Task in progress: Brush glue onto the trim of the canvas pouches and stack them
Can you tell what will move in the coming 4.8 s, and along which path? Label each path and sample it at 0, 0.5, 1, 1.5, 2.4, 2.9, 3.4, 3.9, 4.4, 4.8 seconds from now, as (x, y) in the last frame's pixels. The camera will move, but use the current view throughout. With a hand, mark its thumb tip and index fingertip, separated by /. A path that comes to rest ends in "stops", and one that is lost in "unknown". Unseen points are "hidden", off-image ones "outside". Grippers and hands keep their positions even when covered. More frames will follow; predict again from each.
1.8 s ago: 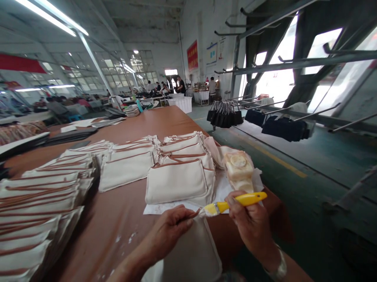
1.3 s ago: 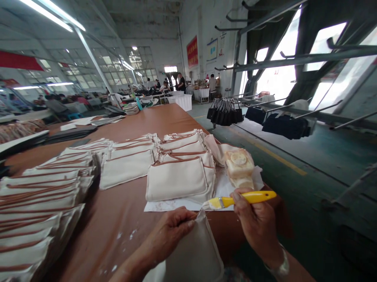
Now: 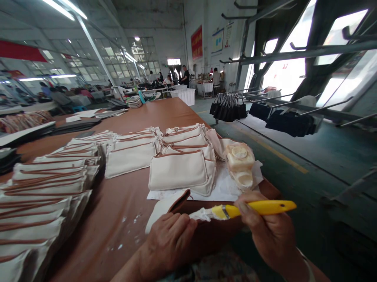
yellow-handled glue brush: (246, 209) (261, 210) (273, 211) (245, 196) (271, 203) (268, 208) (256, 206) (250, 201) (235, 196) (223, 191)
cream canvas pouch with brown trim: (171, 213) (194, 218) (167, 241) (176, 240) (178, 261) (178, 257) (182, 253) (181, 250) (180, 250) (179, 253)
left hand: (192, 234)/(195, 230) (148, 146)/(173, 176) (172, 195)/(166, 203) (187, 202)/(186, 206) (182, 245)/(185, 242) (190, 244)/(188, 245) (189, 215)/(189, 218) (199, 209)/(197, 206) (202, 215)/(200, 213) (204, 220)/(201, 222)

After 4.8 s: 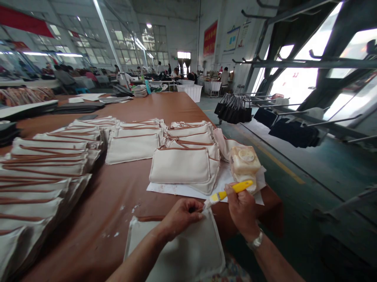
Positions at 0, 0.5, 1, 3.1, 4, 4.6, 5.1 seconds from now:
yellow-handled glue brush: (230, 191) (247, 192) (249, 216) (291, 194) (268, 194) (273, 197) (271, 192)
cream canvas pouch with brown trim: (177, 247) (177, 250) (167, 251) (127, 151) stops
cream canvas pouch with brown trim: (180, 166) (180, 166) (180, 166) (178, 163) (193, 210) (198, 223) (202, 230)
left hand: (207, 218)/(203, 219) (205, 221)/(202, 221) (204, 229)/(203, 233) (198, 150)/(197, 150) (201, 181)/(201, 185) (211, 192)/(211, 196) (215, 202)/(216, 203)
right hand: (227, 186)/(226, 193) (243, 185)/(239, 190) (244, 210)/(242, 220) (284, 192)/(278, 191) (263, 192)/(258, 190) (272, 192)/(264, 195) (266, 185)/(258, 190)

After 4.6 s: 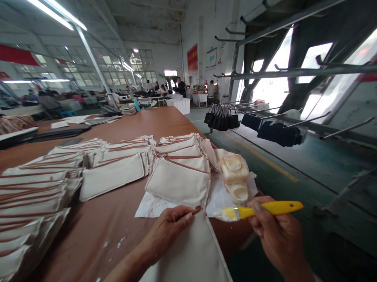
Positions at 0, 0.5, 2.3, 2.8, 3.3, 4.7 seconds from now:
yellow-handled glue brush: (259, 210) (254, 207) hidden (282, 220) (281, 223) (228, 216)
cream canvas pouch with brown trim: (188, 252) (192, 261) (183, 265) (166, 262) (171, 264) (180, 271)
left hand: (197, 214)/(200, 217) (201, 226)/(205, 225) (148, 198)/(179, 220) (172, 213)/(168, 216) (180, 229)/(182, 229) (197, 235)/(196, 235)
right hand: (257, 205)/(251, 208) (247, 201)/(243, 205) unknown

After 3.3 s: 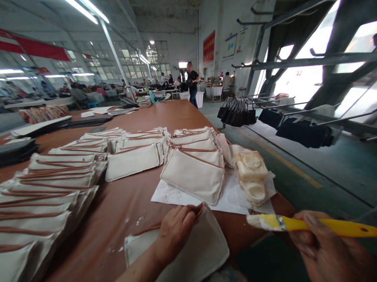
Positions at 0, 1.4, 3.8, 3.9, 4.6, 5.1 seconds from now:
yellow-handled glue brush: (309, 225) (246, 209) hidden (314, 220) (275, 189) (287, 207)
cream canvas pouch with brown trim: (183, 244) (192, 252) (120, 164) stops
cream canvas pouch with brown trim: (193, 175) (193, 175) (191, 175) (190, 175) (186, 183) (176, 206)
left hand: (193, 215)/(195, 215) (211, 224)/(209, 224) (212, 168)/(212, 165) (213, 168)/(213, 165) (196, 177)/(199, 180) (196, 197)/(201, 199)
right hand: (302, 210)/(306, 228) (245, 202)/(240, 206) unknown

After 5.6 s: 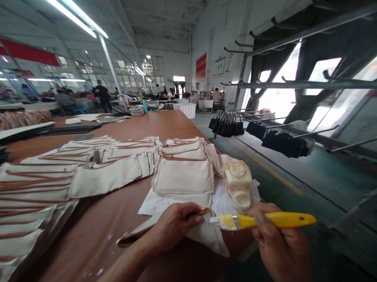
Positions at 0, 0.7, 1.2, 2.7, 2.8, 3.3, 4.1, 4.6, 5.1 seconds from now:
yellow-handled glue brush: (264, 221) (262, 213) (273, 218) (317, 217) (297, 208) (248, 196) (273, 209) (244, 206) (257, 205)
cream canvas pouch with brown trim: (186, 232) (186, 233) (186, 232) (182, 245) (182, 245) (188, 237) (187, 242) (196, 255) (198, 260)
left hand: (204, 219)/(204, 222) (205, 226)/(204, 233) (202, 240)/(203, 239) (129, 208)/(129, 205) (142, 208)/(145, 206) (194, 205)/(190, 201) (195, 207)/(198, 207) (207, 219)/(210, 222) (208, 224)/(213, 228)
right hand: (255, 211)/(250, 215) (252, 205)/(246, 208) (261, 211)/(256, 218) (312, 208)/(305, 213) (292, 202)/(286, 206) (247, 194)/(246, 196) (269, 206)/(264, 205) (242, 201)/(238, 205) (251, 201)/(247, 204)

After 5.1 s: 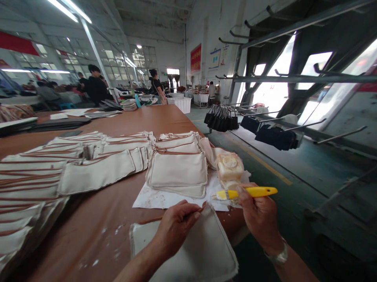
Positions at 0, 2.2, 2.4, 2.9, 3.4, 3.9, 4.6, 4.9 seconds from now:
yellow-handled glue brush: (244, 193) hidden hidden hidden (278, 197) (243, 186) (246, 195) (257, 195)
cream canvas pouch with brown trim: (190, 247) (110, 168) stops
cream canvas pouch with brown trim: (177, 170) (176, 170) (178, 168) (170, 171) (173, 216) (174, 223) (176, 231) (181, 238)
left hand: (199, 214)/(204, 216) (186, 158)/(185, 156) (189, 158)/(188, 156) (180, 160)/(180, 163) (181, 207)/(180, 212) (186, 212)/(187, 213) (187, 207)/(190, 209) (189, 208)/(193, 211)

